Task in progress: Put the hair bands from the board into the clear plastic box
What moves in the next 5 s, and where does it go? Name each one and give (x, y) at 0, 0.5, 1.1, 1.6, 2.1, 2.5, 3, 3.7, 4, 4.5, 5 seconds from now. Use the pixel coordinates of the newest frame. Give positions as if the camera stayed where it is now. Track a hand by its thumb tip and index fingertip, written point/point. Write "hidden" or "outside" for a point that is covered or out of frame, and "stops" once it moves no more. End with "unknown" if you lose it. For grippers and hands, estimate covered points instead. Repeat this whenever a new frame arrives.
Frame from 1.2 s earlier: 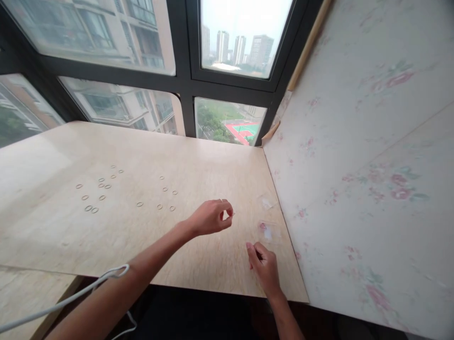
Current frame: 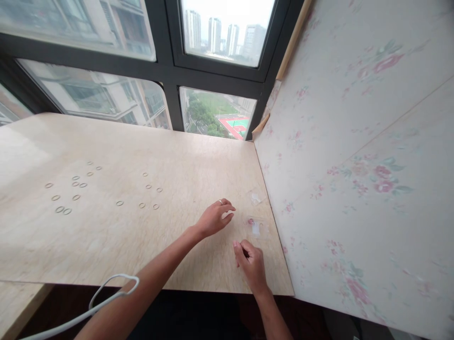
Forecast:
thin brownish hair band: (156, 206) (156, 206) (156, 206) (163, 214) (180, 217) (198, 221) (233, 226) (263, 222) hidden hidden hidden
left hand: (232, 214)/(236, 212) (163, 223)/(168, 224) (138, 228)/(138, 236) (139, 228)/(139, 236) (139, 226)/(140, 234) (140, 226)/(141, 234) (141, 226)/(143, 233) (143, 226)/(146, 232) (147, 222)/(150, 226) (137, 199)/(139, 194) unknown
right hand: (235, 243)/(242, 261) (224, 241)/(230, 253) (154, 210)/(155, 206) (165, 215)/(165, 216) (180, 219)/(179, 219) (196, 223)/(199, 222) (231, 228)/(234, 229) (264, 224)/(263, 224) (247, 242)/(248, 242) (240, 247)/(242, 245) (242, 247)/(243, 245)

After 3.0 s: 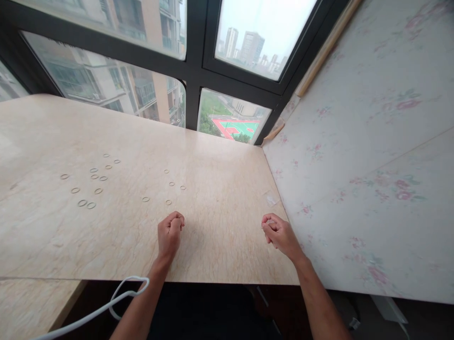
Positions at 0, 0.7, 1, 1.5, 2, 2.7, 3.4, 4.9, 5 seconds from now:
thin brownish hair band: (262, 224) (285, 221) hidden hidden hidden hidden hidden hidden hidden
thin dark hair band: (183, 187) (183, 187) (183, 187) (183, 187) (183, 186) (184, 184) (230, 191) hidden hidden
left hand: (179, 221)/(182, 228) (181, 221)/(183, 227) (183, 218)/(186, 221) (167, 195)/(166, 190) unknown
right hand: (263, 225)/(263, 226) (287, 222)/(284, 223) (274, 238)/(271, 239) (267, 243)/(264, 242) (269, 243)/(265, 242) (269, 243)/(265, 241) stops

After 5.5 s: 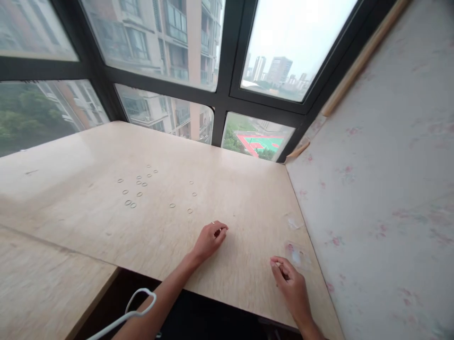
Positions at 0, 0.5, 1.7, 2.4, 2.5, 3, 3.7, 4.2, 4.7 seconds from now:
thin dark hair band: (194, 195) (194, 195) (201, 198) (225, 211) (229, 213) (265, 235) (316, 254) (310, 252) hidden
left hand: (224, 230)/(229, 233) (218, 232)/(222, 237) (217, 225)/(220, 229) (219, 225)/(221, 230) (219, 225)/(222, 228) stops
right hand: (272, 263)/(270, 263) (200, 198)/(199, 196) (202, 201)/(201, 200) (225, 210)/(226, 211) (230, 212)/(231, 214) (268, 235)/(267, 237) (318, 250)/(317, 254) (313, 251)/(311, 253) (313, 251)/(311, 250)

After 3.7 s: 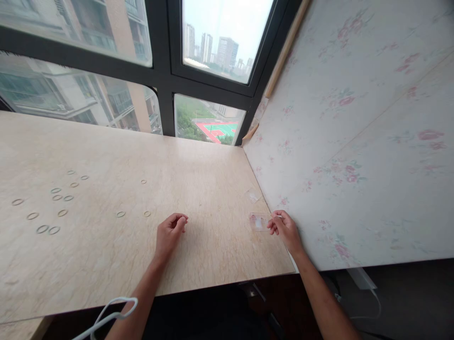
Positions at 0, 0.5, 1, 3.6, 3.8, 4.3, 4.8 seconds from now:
thin reddish hair band: (57, 197) (57, 197) (57, 197) hidden (53, 208) (74, 188) (155, 184)
left hand: (184, 218)/(187, 221) (184, 219)/(187, 220) (184, 218)/(187, 220) (53, 208)/(53, 207) (51, 213)/(50, 213) (76, 189)/(73, 192) (154, 184)/(154, 183)

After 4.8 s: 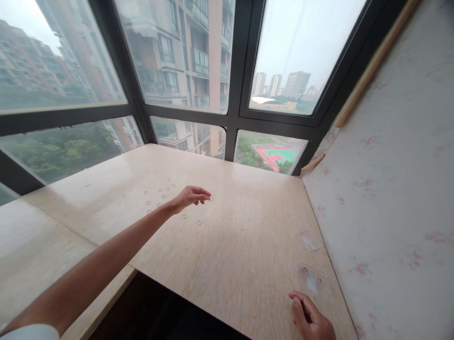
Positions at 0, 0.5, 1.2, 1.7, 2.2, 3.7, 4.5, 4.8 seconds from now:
thin reddish hair band: (211, 198) (277, 229) (342, 268) hidden hidden hidden hidden hidden
thin brown hair band: (146, 192) (146, 192) (146, 192) (146, 192) (146, 192) (146, 196) (164, 200) (180, 206)
left hand: (210, 199)/(210, 198) (268, 227)/(268, 228) (322, 271)/(331, 269) (265, 248)/(266, 250) (204, 244)/(207, 245) unknown
right hand: (293, 300)/(289, 297) (299, 298)/(290, 298) (300, 298)/(290, 296) (298, 298)/(289, 298) (265, 268)/(262, 269) (147, 196)/(150, 197) (163, 199)/(165, 202) (181, 207)/(183, 208)

